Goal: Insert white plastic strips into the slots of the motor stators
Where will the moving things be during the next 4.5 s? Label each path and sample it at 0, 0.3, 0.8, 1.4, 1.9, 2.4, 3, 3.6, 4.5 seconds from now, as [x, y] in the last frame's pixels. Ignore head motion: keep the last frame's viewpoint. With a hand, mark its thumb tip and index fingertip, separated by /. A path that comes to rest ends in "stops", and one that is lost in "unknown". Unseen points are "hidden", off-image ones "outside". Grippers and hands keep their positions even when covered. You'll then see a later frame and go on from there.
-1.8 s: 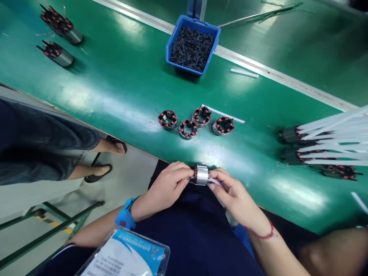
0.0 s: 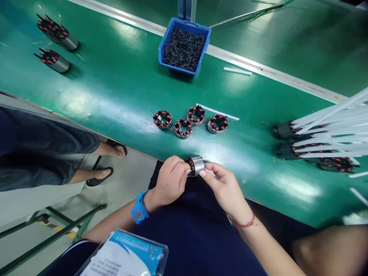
white plastic strip: [209, 172] [209, 172] [205, 175] [215, 189] [223, 182] [219, 183] hidden hidden hidden
short white plastic strip: [237, 71] [237, 71] [237, 71] [237, 71] [237, 71] [219, 167] [214, 169] [208, 171] [207, 180]
left hand: [188, 170]/[190, 173] [186, 169]/[189, 174] [190, 169]/[190, 165] [189, 172]/[192, 170] [194, 172]/[195, 172] [189, 169]/[192, 163] [186, 170]/[193, 169] [184, 170]/[189, 173] [193, 172]/[191, 170]
right hand: [201, 171]/[197, 169] [198, 171]/[195, 170] [198, 174]/[198, 176] [222, 162]/[216, 151] [243, 72]/[239, 72] [229, 176]/[221, 175] [207, 175]/[202, 181] [202, 170]/[199, 172] [212, 184]/[216, 190]

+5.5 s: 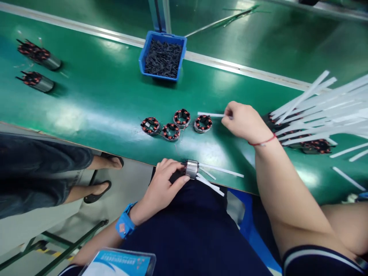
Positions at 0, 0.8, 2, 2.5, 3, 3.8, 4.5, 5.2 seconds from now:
motor stator with copper windings: [191, 169] [186, 176] [186, 166] [193, 166] [186, 171] [192, 176] [200, 175] [197, 170]
white plastic strip: [217, 115] [205, 176] [209, 177] [218, 180] [212, 180] hidden hidden hidden
white plastic strip: hidden hidden hidden hidden [240, 188] [206, 178] [199, 179] [201, 178]
left hand: [187, 175]/[186, 172] [180, 177]/[188, 173] [192, 173]/[190, 170] [189, 175]/[188, 173] [180, 174]/[183, 169] [176, 175]/[185, 171] [176, 176]/[173, 179] [177, 176]/[170, 181]
right hand: [227, 118]/[223, 118] [206, 176]/[200, 177] [230, 177]/[218, 168] unknown

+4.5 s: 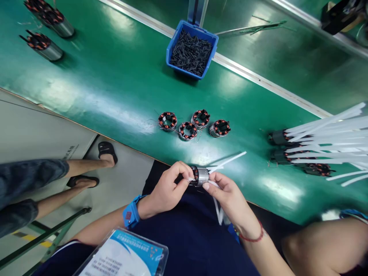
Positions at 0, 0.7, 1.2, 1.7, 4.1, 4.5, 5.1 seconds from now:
motor stator with copper windings: [200, 176] [198, 172] [198, 168] [199, 168] [276, 124] stops
bunch of white plastic strips: hidden hidden hidden hidden [361, 158] outside [214, 102]
left hand: [188, 178]/[187, 180] [191, 177]/[185, 183] [197, 176]/[198, 173] [200, 178]/[200, 175] unknown
right hand: [204, 183]/[204, 183] [203, 182]/[203, 183] [205, 180]/[206, 180] [216, 185]/[205, 174] [344, 137]/[346, 138] outside [218, 107]/[218, 91]

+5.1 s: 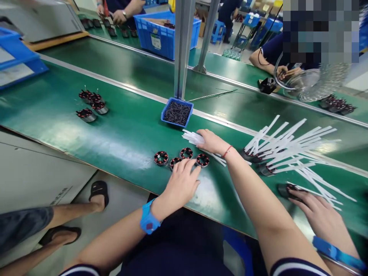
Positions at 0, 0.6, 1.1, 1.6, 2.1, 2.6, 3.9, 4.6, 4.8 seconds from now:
motor stator with copper windings: [202, 160] [206, 188] [196, 190] [195, 189] [195, 190] [196, 192] [192, 193] stops
bunch of white plastic strips: [198, 140] [205, 141] [211, 144] stops
white plastic strip: hidden hidden [226, 169] [214, 199] [204, 196] [206, 201] [216, 212] [214, 207] [210, 207]
white plastic strip: hidden hidden [204, 157] [204, 157] [204, 157] [204, 157] [204, 159] [217, 200] [211, 198]
left hand: [198, 179]/[201, 169] [208, 193]/[208, 193] [194, 193]/[193, 188] [193, 193]/[193, 189] [189, 192]/[194, 190] [189, 193]/[191, 197] [189, 198]/[188, 199] stops
right hand: [199, 145]/[198, 134] [212, 153]/[213, 154] [229, 175]/[220, 171] [223, 206]/[216, 202] [205, 199]/[198, 199] [199, 199]/[196, 200] [214, 166]/[212, 166] [232, 208]/[223, 205] [219, 204]/[210, 201]

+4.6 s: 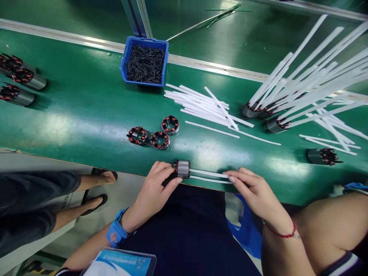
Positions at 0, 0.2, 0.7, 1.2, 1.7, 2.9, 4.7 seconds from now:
white plastic strip: [213, 174] [204, 175] [198, 179] [207, 178] [200, 180] [202, 179] hidden
white plastic strip: [212, 130] [212, 130] [212, 130] [212, 130] [212, 130] [202, 173] [196, 177]
right hand: [231, 178]/[221, 175] [215, 177]/[205, 175] [191, 180]/[190, 184] [194, 179]/[194, 178] [201, 178]/[189, 173] [212, 174]/[204, 172] [183, 185]/[188, 178]

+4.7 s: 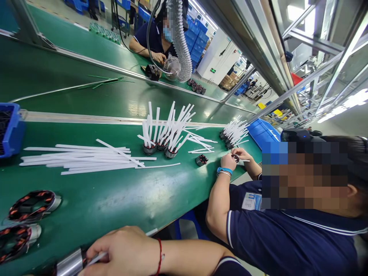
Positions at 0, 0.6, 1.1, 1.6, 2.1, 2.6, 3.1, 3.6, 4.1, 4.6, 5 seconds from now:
motor stator with copper windings: [70, 264] [68, 259] [67, 255] [61, 257] [61, 259] [61, 264] [63, 262] [59, 270] [57, 273] [59, 269] [70, 263]
white plastic strip: [97, 258] [95, 255] [93, 253] [90, 256] [102, 250] [111, 248] hidden hidden hidden hidden hidden
white plastic strip: hidden hidden hidden [83, 181] [83, 181] [89, 192] [91, 248] [72, 269] [74, 270] outside [114, 254]
thin white plastic strip: [158, 166] [158, 166] [158, 166] [158, 166] [158, 166] [158, 166] [158, 166] [158, 166] [158, 166] [158, 166] [150, 182]

